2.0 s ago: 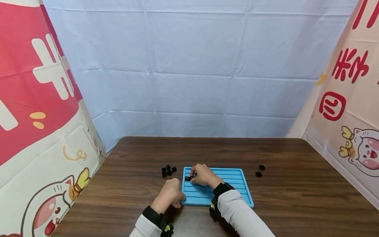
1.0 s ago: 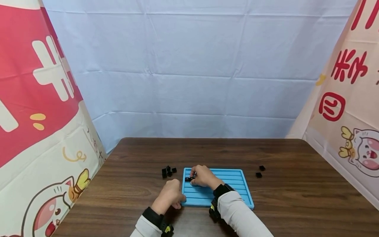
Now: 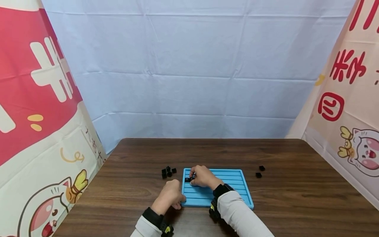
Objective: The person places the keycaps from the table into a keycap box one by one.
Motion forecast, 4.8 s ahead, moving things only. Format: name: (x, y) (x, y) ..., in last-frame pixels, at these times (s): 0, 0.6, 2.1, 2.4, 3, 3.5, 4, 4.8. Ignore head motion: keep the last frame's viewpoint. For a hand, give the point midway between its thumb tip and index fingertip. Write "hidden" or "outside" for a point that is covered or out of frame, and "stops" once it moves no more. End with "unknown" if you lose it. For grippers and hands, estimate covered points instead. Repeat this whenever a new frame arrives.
right hand: (194, 181) (197, 177) (222, 172) (230, 172) (246, 173) (255, 175) (257, 176) (261, 178)

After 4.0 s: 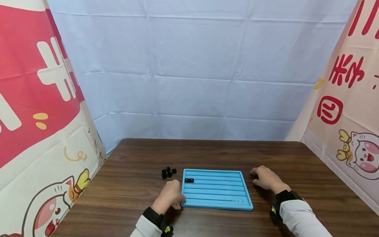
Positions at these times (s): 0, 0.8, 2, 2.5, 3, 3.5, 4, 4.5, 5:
black keycap: (255, 176) (255, 177) hidden (249, 168) (246, 168) (246, 169) (245, 169) (244, 169) (235, 172)
right hand: (256, 177) (260, 180) (253, 171) (251, 170) (247, 170) (248, 169) (248, 170) (247, 171) (239, 173)

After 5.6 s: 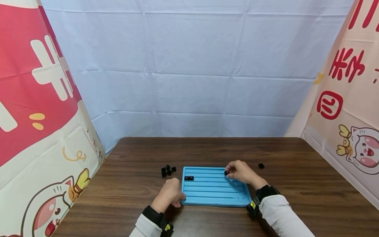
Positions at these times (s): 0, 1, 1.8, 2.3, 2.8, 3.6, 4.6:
black keycap: (227, 172) (212, 177) (203, 177) (199, 177) (196, 178) stops
right hand: (231, 174) (215, 179) (207, 178) (203, 179) (200, 179) (199, 179) (201, 176)

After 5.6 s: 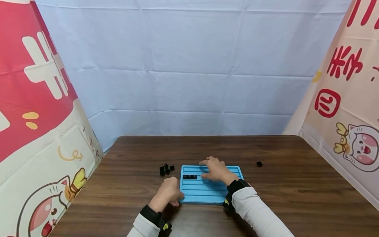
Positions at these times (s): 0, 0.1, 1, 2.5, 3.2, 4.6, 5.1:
right hand: (204, 170) (207, 170) (226, 166) (250, 165) (254, 167) (258, 169) (255, 166)

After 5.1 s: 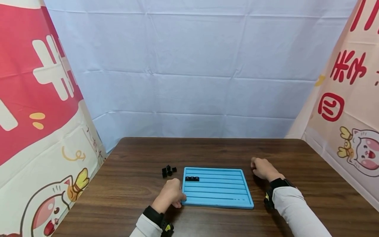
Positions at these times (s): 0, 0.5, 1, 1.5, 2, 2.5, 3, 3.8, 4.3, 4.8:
black keycap: hidden hidden (252, 165) (250, 166) (248, 166) (248, 165) (246, 166) (244, 167) (243, 166) (237, 167)
right hand: (258, 169) (256, 167) (255, 168) (252, 168) (250, 168) (250, 166) (249, 167) (248, 169) (246, 168) (241, 169)

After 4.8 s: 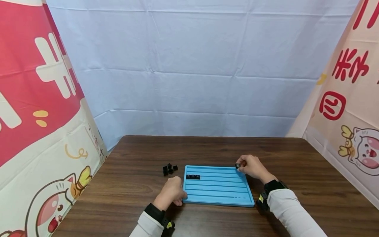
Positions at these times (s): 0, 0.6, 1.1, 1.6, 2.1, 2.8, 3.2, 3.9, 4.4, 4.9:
black keycap: (238, 165) (230, 168) (222, 171) (214, 174) (208, 176) (203, 177) stops
right hand: (242, 167) (234, 170) (227, 173) (219, 176) (212, 177) (208, 178) (207, 178) (207, 178) (206, 178) (206, 175)

